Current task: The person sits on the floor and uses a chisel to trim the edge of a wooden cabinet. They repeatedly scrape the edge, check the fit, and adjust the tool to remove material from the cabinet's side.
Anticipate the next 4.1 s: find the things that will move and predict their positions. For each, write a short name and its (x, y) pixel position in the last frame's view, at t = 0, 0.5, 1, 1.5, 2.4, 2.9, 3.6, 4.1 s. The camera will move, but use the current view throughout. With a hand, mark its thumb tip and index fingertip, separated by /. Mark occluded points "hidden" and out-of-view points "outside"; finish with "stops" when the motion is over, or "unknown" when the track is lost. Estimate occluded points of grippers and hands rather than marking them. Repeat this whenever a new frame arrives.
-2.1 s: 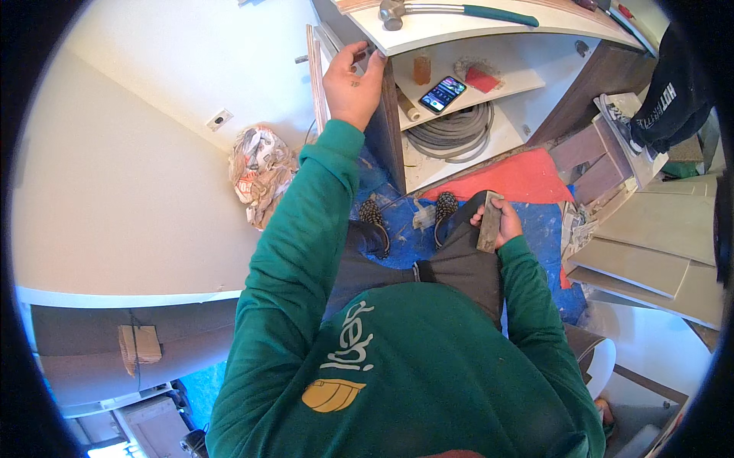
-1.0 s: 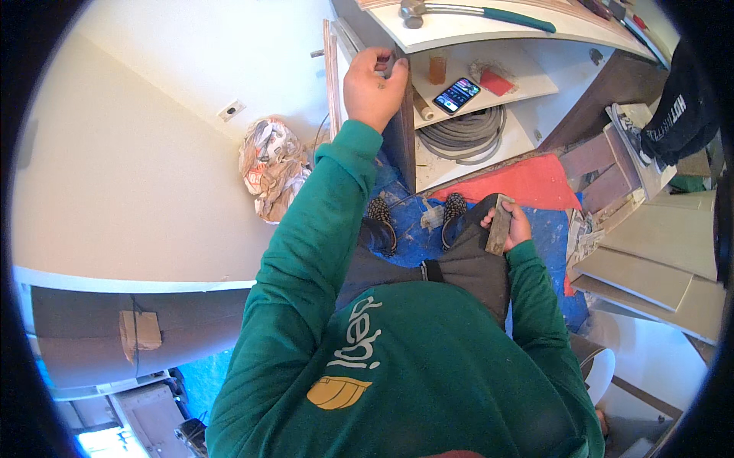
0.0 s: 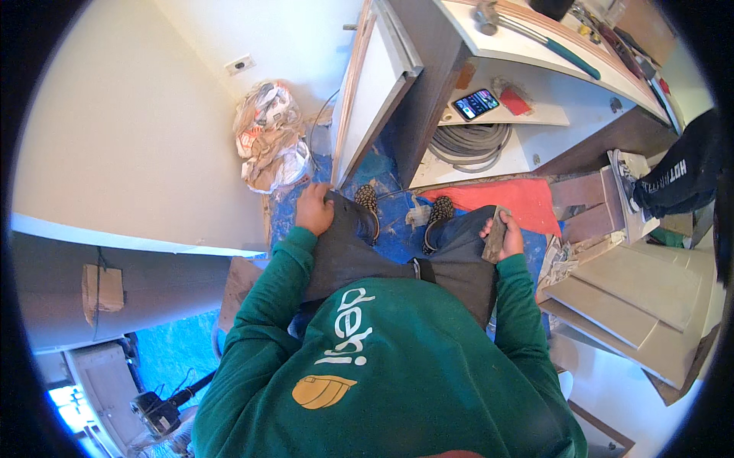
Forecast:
flat metal chisel blade: (495, 235) (489, 232) (486, 229) (485, 228) (432, 140) (432, 128) (430, 124) (431, 120)
left hand: (333, 196)/(330, 194) (332, 191)/(330, 205) (328, 193)/(327, 195) (327, 191)/(325, 201) (434, 160)/(430, 123) (439, 142)/(427, 107) (442, 141)/(429, 104) (443, 135)/(429, 99)
right hand: (503, 212)/(496, 213) (504, 209)/(493, 211) (497, 210)/(487, 211) (495, 212)/(488, 209) (435, 134)/(437, 152) (435, 122)/(438, 137) (435, 117)/(436, 134) (435, 111)/(437, 129)

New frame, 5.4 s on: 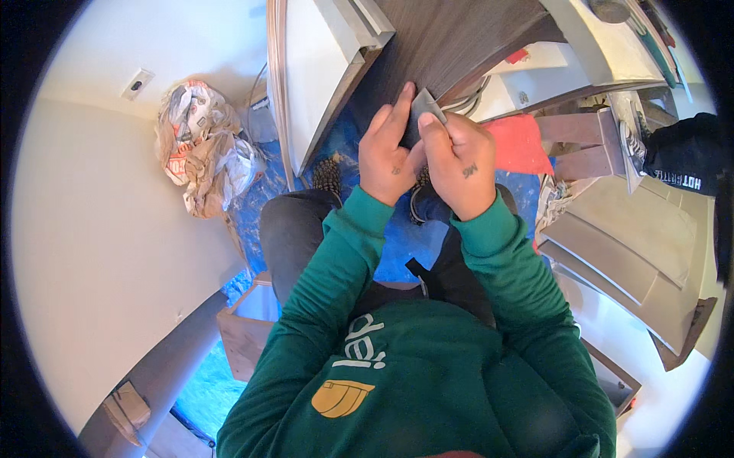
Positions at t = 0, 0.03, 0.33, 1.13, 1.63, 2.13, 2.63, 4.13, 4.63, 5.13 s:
flat metal chisel blade: (417, 119) (418, 119) (416, 115) (421, 117) (422, 112) (418, 110) (414, 105) (415, 106) (412, 98) (418, 108)
left hand: (433, 132)/(406, 81) (431, 132)/(407, 82) (427, 126)/(407, 81) (446, 135)/(405, 80) (452, 132)/(405, 78) (447, 123)/(402, 76) (429, 120)/(400, 74) (431, 120)/(400, 73) (433, 116)/(398, 66) (431, 122)/(406, 75)
right hand: (426, 114)/(432, 138) (427, 116)/(433, 140) (426, 112)/(430, 131) (432, 118)/(439, 138) (432, 111)/(438, 130) (430, 104)/(438, 126) (425, 103)/(432, 122) (427, 103)/(431, 121) (422, 90)/(431, 112) (432, 104)/(438, 124)

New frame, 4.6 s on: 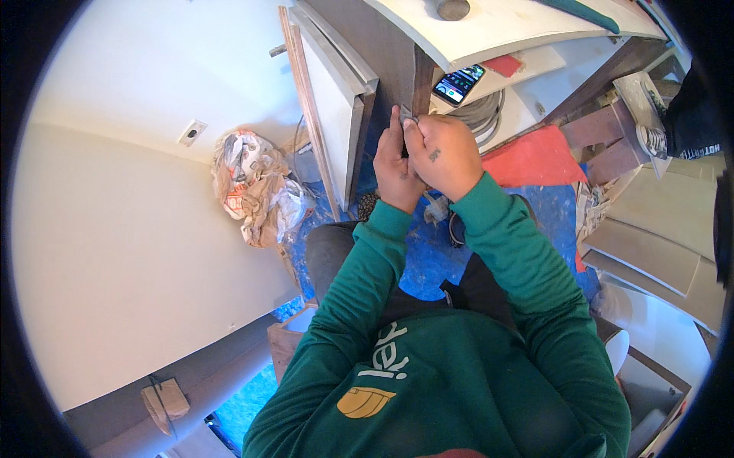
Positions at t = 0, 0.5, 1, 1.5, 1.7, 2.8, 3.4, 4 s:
flat metal chisel blade: (405, 131) (410, 137) (414, 134) (411, 129) (410, 128) (504, 238) (504, 235) (504, 231)
left hand: (427, 142)/(392, 107) (425, 146)/(398, 113) (435, 144)/(400, 110) (432, 140)/(396, 103) (431, 138)/(397, 103) (404, 126)/(399, 87) (406, 94)/(411, 106) (410, 96)/(413, 106)
right hand: (405, 122)/(421, 138) (415, 131)/(427, 147) (415, 129)/(428, 144) (412, 121)/(425, 136) (411, 118)/(424, 133) (521, 218)/(528, 235) (520, 216)/(524, 232) (519, 214)/(524, 229)

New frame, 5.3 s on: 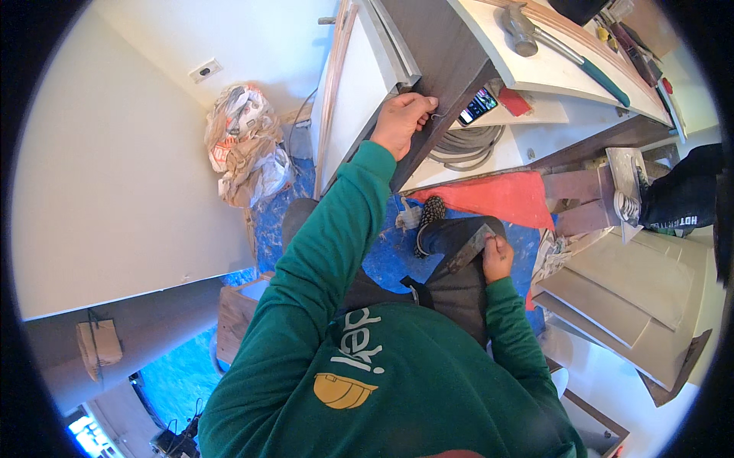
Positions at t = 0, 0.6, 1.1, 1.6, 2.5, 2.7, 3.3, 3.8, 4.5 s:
flat metal chisel blade: (471, 247) (468, 247) (433, 201) (441, 206) (436, 149) (432, 144) (432, 138) stops
left hand: (433, 101)/(433, 110) (392, 186)/(394, 197) (416, 155)/(416, 140) (433, 134)/(424, 99) (418, 169)/(414, 134) (430, 179)/(423, 138) (437, 158)/(432, 119) (438, 147)/(432, 113) (441, 148)/(432, 112)
right hand: (488, 236)/(491, 249) (480, 237)/(484, 250) (452, 191)/(451, 206) (458, 193)/(458, 211) (445, 141)/(448, 160) (440, 134)/(444, 154) (437, 124)/(444, 142) stops

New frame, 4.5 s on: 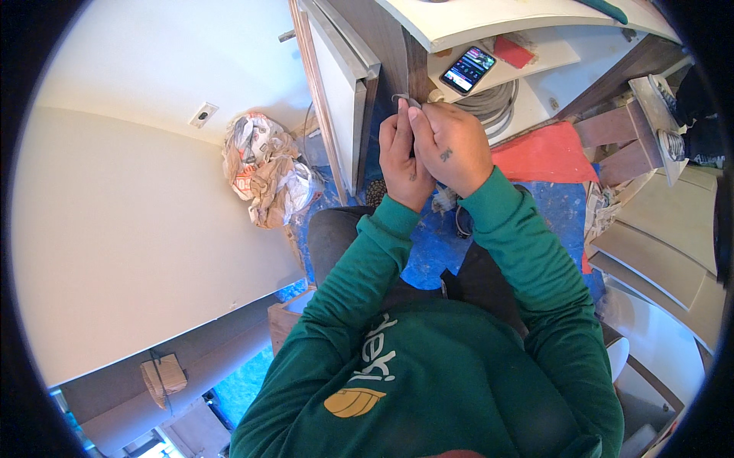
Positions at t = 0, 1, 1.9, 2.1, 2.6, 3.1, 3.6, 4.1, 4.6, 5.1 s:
right hand: (412, 112)/(424, 127) (404, 105)/(421, 122) (411, 110)/(426, 127) (410, 108)/(425, 125) (403, 99)/(419, 117) (412, 108)/(424, 122) (407, 105)/(424, 122) (405, 96)/(420, 111) (413, 113)/(426, 126) (414, 113)/(431, 128)

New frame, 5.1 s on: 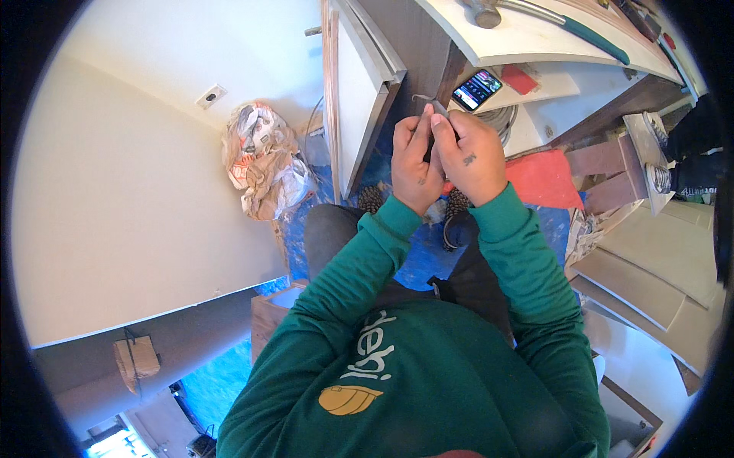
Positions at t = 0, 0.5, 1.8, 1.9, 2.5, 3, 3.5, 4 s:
flat metal chisel blade: (434, 128) (469, 158) (432, 128) (431, 126) (432, 122) (432, 121) hidden hidden
left hand: (443, 141)/(428, 106) (438, 144)/(430, 110) (442, 153)/(427, 112) (442, 149)/(425, 110) (439, 136)/(423, 101) (438, 135)/(422, 100) (437, 133)/(421, 99) (435, 128)/(421, 96)
right hand: (436, 118)/(446, 135) (488, 137)/(490, 156) (435, 118)/(446, 138) (435, 117)/(445, 137) (438, 111)/(441, 130) (438, 113)/(443, 130) (436, 108)/(440, 123) (435, 107)/(440, 127)

